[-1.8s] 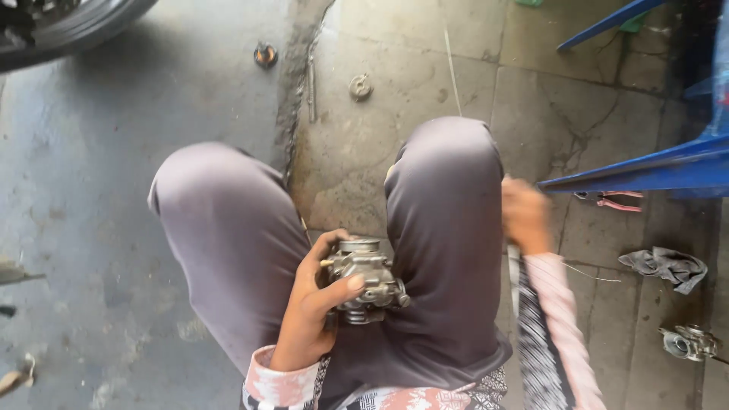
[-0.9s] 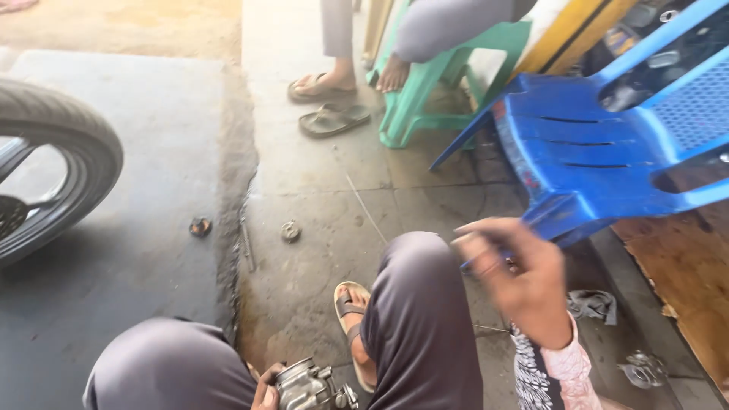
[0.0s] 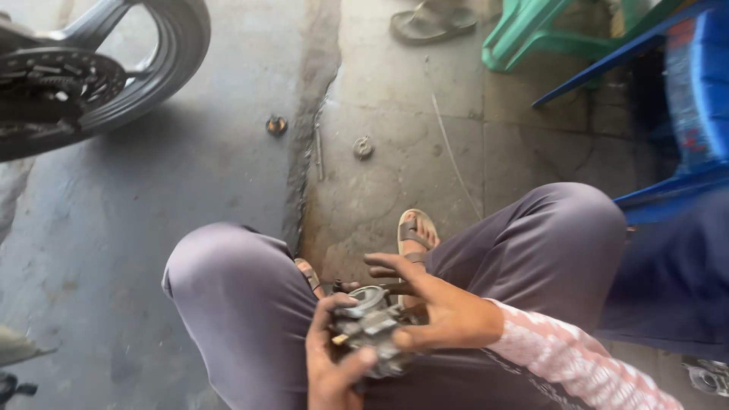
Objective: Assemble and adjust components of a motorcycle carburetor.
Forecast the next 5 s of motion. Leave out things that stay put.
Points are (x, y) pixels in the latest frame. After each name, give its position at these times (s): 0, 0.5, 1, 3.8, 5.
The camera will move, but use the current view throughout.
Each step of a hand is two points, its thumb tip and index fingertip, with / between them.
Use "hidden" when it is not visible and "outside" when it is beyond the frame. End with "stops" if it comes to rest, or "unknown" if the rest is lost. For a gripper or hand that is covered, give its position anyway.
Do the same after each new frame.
metal carburetor body: (374, 333) (397, 332) (391, 349) hidden (293, 343)
long thin coil spring: (319, 153) (319, 153) (319, 153) (332, 144) (399, 195)
left hand: (363, 349)/(352, 296) (419, 389)/(352, 317) (416, 387)/(368, 298) unknown
right hand: (396, 340)/(367, 266) (435, 349)/(373, 286) (388, 387)/(432, 286) (339, 171)/(352, 175) (426, 182)/(421, 174)

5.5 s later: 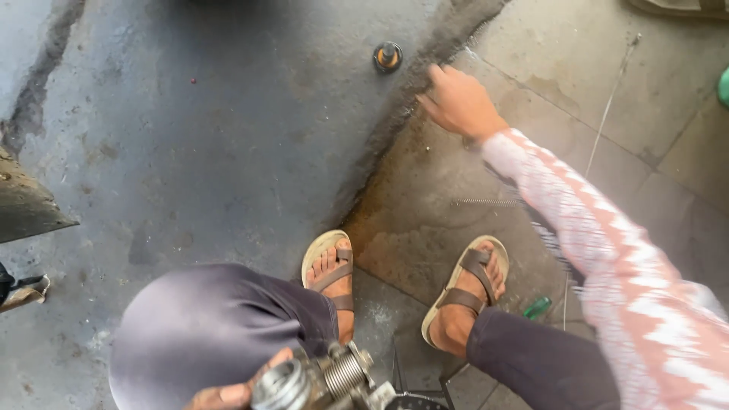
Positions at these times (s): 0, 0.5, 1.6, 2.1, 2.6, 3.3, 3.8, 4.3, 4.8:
metal carburetor body: (320, 395) (325, 382) outside outside outside outside outside outside outside
throttle slide with black diaphragm and needle: (387, 56) (411, 37) outside outside outside outside outside outside outside
right hand: (421, 100)/(437, 81) (418, 46)/(430, 25) outside outside/(491, 340) outside/(568, 405) outside/(488, 404) outside outside outside

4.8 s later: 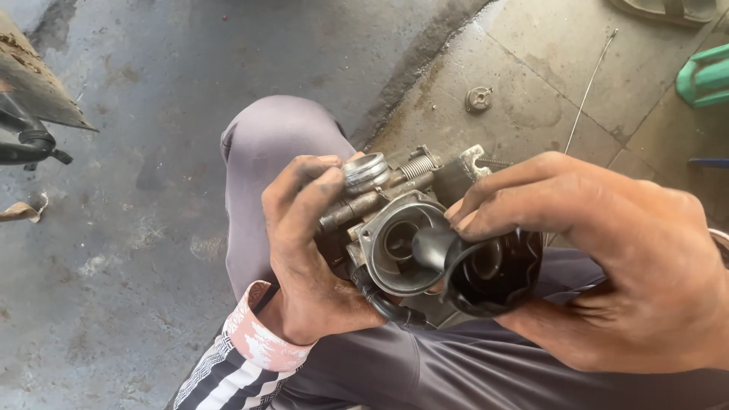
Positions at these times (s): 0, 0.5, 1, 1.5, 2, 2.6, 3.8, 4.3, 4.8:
metal carburetor body: (393, 231) (425, 242) (422, 238) (489, 311) (513, 338) (471, 303) (471, 311) (462, 297) (465, 314)
throttle slide with black diaphragm and needle: (478, 264) (595, 288) (663, 261) (608, 259) (629, 286) (564, 234) outside (590, 388) (550, 358)
left hand: (436, 279)/(330, 174) (481, 278)/(339, 231) (469, 275)/(348, 184) (502, 355)/(454, 241) outside/(489, 279) (448, 259)/(448, 218) (476, 342)/(439, 255) (469, 334)/(424, 240) (473, 359)/(425, 265)
right hand: (475, 297)/(478, 213) (545, 313)/(614, 231) (652, 276)/(679, 231) (615, 267)/(590, 246) (645, 299)/(631, 263) (566, 233)/(547, 235) outside/(684, 366) (545, 393)/(633, 355) (495, 374)/(564, 334)

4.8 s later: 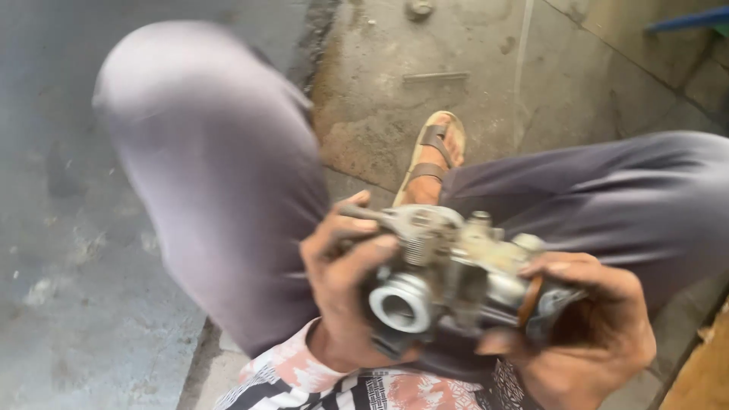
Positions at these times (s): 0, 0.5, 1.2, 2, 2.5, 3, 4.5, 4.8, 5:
metal carburetor body: (433, 279) (453, 257) (433, 227) (428, 116) (417, 115) (395, 90) (393, 191) (388, 183) (394, 168)
throttle slide with black diaphragm and needle: (530, 305) (530, 250) (520, 181) (503, 42) (457, 50) (426, 28) hidden (453, 166) (446, 184)
left hand: (449, 320)/(377, 236) (469, 283)/(410, 230) (415, 229)/(447, 197) (321, 50)/(418, 74) (303, 29)/(400, 74) (258, 37)/(357, 56) (293, 165)/(390, 70) (282, 153)/(392, 75) (297, 117)/(385, 51)
right hand: (473, 334)/(543, 276) (508, 294)/(533, 249) (489, 233)/(493, 114) (489, 103)/(433, 133) (516, 138)/(448, 101) (509, 141)/(457, 63) unknown

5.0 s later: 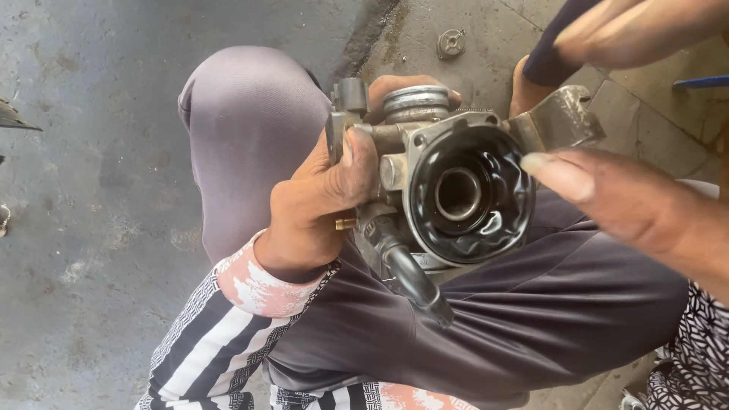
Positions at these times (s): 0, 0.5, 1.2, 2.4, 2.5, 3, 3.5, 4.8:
metal carburetor body: (427, 180) (423, 188) (414, 254) (434, 262) (433, 257) (422, 247) (408, 246) (424, 238)
throttle slide with black diaphragm and needle: (469, 195) (467, 198) (472, 303) (483, 300) (485, 295) (497, 299) (476, 292) (478, 292)
left hand: (362, 128)/(424, 92) (356, 143)/(431, 104) (372, 329)/(424, 150) (416, 363)/(406, 185) (421, 359)/(411, 160) (394, 356)/(395, 180) (379, 351)/(397, 150) (392, 339)/(402, 171)
right hand: (557, 159)/(536, 160) (523, 151)/(547, 83) (481, 285)/(518, 246) (522, 285)/(546, 247) (512, 285)/(546, 228) (540, 272)/(563, 247) (524, 274)/(536, 245) (501, 281)/(517, 256)

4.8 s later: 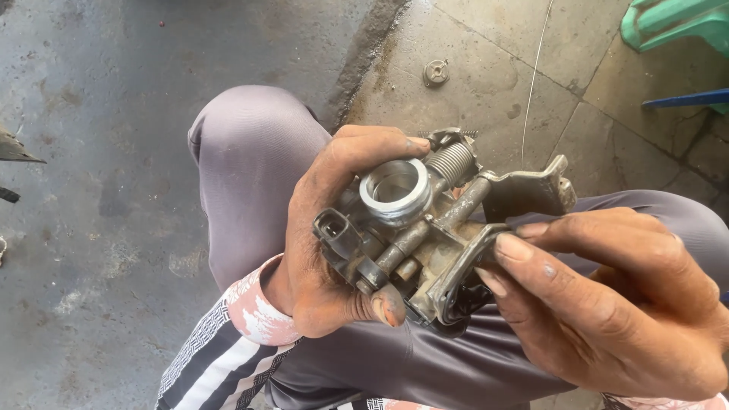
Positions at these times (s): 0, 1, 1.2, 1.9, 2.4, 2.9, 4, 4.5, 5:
metal carburetor body: (416, 233) (408, 245) (412, 251) (411, 249) (412, 246) (416, 247) (403, 239) (408, 241) (435, 258)
left hand: (387, 334)/(393, 168) (388, 342)/(396, 163) (398, 355)/(396, 175) (405, 348)/(393, 174) (405, 341)/(398, 172) (406, 346)/(398, 174) (384, 324)/(395, 153) (390, 333)/(390, 169) (405, 292)/(426, 189)
right hand: (494, 273)/(509, 248) (487, 302)/(506, 280) (480, 301)/(485, 280) (458, 292)/(476, 266) (494, 289)/(529, 259) (486, 281)/(498, 260) (477, 267)/(487, 250) (481, 266)/(489, 248) (488, 262)/(509, 239)

